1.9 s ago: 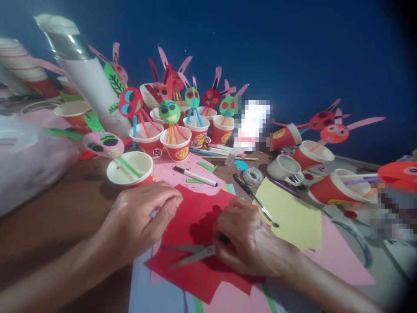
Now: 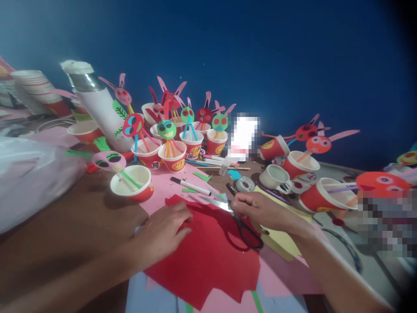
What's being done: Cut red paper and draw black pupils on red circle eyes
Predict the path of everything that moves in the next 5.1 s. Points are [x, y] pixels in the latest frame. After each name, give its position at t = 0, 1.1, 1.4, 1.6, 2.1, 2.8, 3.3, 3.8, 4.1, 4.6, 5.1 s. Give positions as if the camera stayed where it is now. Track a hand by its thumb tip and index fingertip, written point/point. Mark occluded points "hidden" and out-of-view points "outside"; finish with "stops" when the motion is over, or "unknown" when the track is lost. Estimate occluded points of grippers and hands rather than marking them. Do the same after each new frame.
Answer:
black-handled scissors: [228, 209] [205, 219] [210, 218] [215, 215] [216, 217] [271, 192] [273, 193] [306, 175] [204, 211] [204, 218] [211, 206]
yellow paper sheet: [283, 233] [283, 233] [283, 233] [283, 233] [283, 233] [279, 224] [280, 225] [281, 191] [218, 259] [202, 261] [205, 254]
small red paper circle: hidden hidden hidden hidden hidden hidden hidden hidden hidden [188, 245] [198, 242]
right hand: [231, 202]/[244, 215] [206, 227]/[207, 225] [209, 224]/[210, 226] [209, 223]/[213, 226] [209, 222]/[209, 226] [270, 196]/[273, 199] [272, 195]/[274, 196] [290, 178]/[298, 184] [210, 214]/[210, 216] [206, 219]/[209, 217] [212, 209]/[214, 204]

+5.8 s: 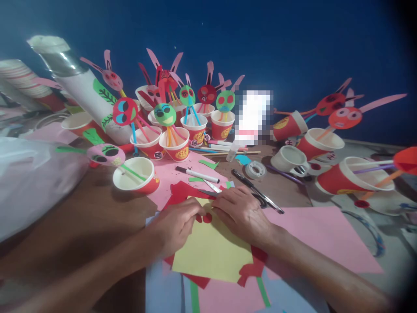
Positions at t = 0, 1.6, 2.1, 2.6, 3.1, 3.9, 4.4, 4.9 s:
white marker pen: [200, 176] [200, 176] [200, 176] [200, 176] [199, 175] [224, 226] [254, 294] [311, 222]
black marker cap: [181, 170] [181, 170] [181, 170] [181, 170] [181, 168] [186, 237] [195, 307] [238, 267]
right hand: [217, 206]/[214, 209] [209, 219]/[213, 222] [208, 221]/[216, 226] [206, 222]/[206, 225] [214, 180]/[212, 181] [236, 225]/[231, 221] outside [269, 238]/[251, 253]

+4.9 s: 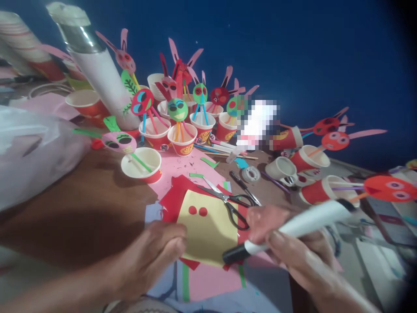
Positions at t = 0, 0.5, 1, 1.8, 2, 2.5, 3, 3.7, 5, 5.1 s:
white marker pen: [298, 226] [250, 238] [278, 184] [242, 227] [240, 227] [238, 226] [238, 226] [238, 227] [243, 231] [244, 231]
black marker cap: [235, 254] [205, 253] [196, 269] [202, 250] stops
left hand: [191, 243]/[185, 260] [211, 258]/[206, 271] [198, 264]/[191, 264] [199, 245]/[196, 241] [199, 245]/[196, 242] [201, 244]/[195, 242] stops
right hand: [268, 235]/[252, 244] [241, 239]/[229, 244] [288, 175]/[274, 184] [219, 217]/[219, 216] [216, 215]/[216, 215] [213, 216]/[214, 217] [213, 215]/[214, 217] [213, 214]/[216, 216] [219, 216]/[222, 220] [219, 217]/[222, 221]

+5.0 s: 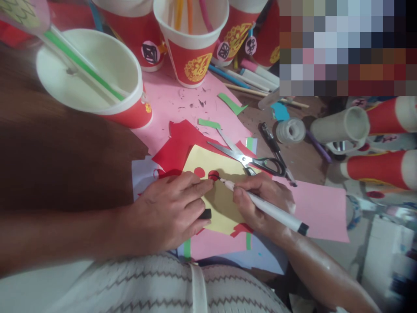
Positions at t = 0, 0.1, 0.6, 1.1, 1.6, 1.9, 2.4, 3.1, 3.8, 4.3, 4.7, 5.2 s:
white marker pen: [263, 204] [264, 205] [262, 198] [245, 199] [240, 198] [242, 197] [260, 191] [242, 179] [239, 181] [243, 183] [245, 185] [247, 188]
black marker cap: [206, 214] [206, 214] [205, 214] [205, 214] [198, 212] stops
left hand: [208, 216]/[197, 211] [208, 216]/[197, 211] [207, 217]/[198, 210] [209, 217]/[201, 208] [198, 217]/[195, 208] [194, 213]/[193, 206] [196, 216]/[186, 210] stops
right hand: [237, 187]/[240, 193] [236, 188]/[240, 193] [236, 189]/[243, 178] [225, 191]/[231, 181] [223, 187]/[226, 178] [222, 185]/[227, 176] [228, 186]/[232, 177] [217, 179]/[222, 176] [215, 180]/[216, 176] [219, 180]/[220, 179] [221, 181]/[224, 181] [225, 182]/[230, 184]

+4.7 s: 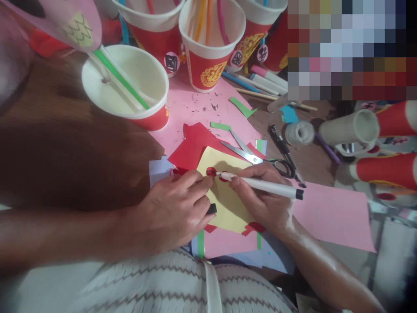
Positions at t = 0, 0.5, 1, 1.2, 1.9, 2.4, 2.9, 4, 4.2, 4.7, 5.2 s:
white marker pen: [259, 184] [262, 187] [289, 181] [287, 194] [258, 206] [261, 213] [262, 208] [255, 210] [257, 206] [249, 202] [248, 203]
black marker cap: [212, 209] [212, 208] [212, 208] [211, 210] [212, 211] [210, 216] [207, 179] hidden hidden hidden hidden
left hand: [213, 214]/[200, 206] [212, 213]/[200, 206] [215, 211]/[201, 207] [215, 212]/[203, 207] [216, 215]/[211, 202] [213, 219]/[210, 205] [201, 182]/[209, 173] [219, 168]/[209, 162] [217, 168]/[206, 161] stops
right hand: [235, 180]/[238, 181] [239, 181]/[244, 183] [264, 173]/[267, 166] [257, 186]/[269, 176] [234, 202]/[243, 189] [233, 203]/[242, 194] [236, 197]/[243, 195] [235, 201]/[240, 202] [234, 195]/[236, 191] [227, 190]/[229, 189] [227, 191]/[229, 193]

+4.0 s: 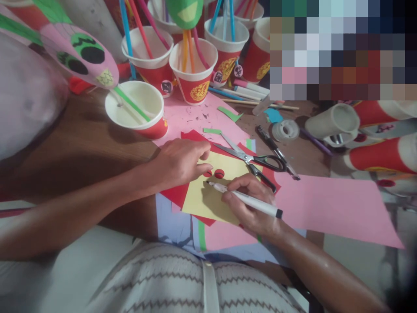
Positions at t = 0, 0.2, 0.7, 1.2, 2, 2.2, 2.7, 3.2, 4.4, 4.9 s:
white marker pen: [244, 197] [245, 194] [238, 191] [238, 193] [240, 192] [241, 192] [242, 193] [238, 191] [243, 192] [242, 193]
right hand: [226, 191]/[230, 192] [225, 186]/[227, 183] [219, 183]/[221, 182] [219, 184]/[221, 185] stops

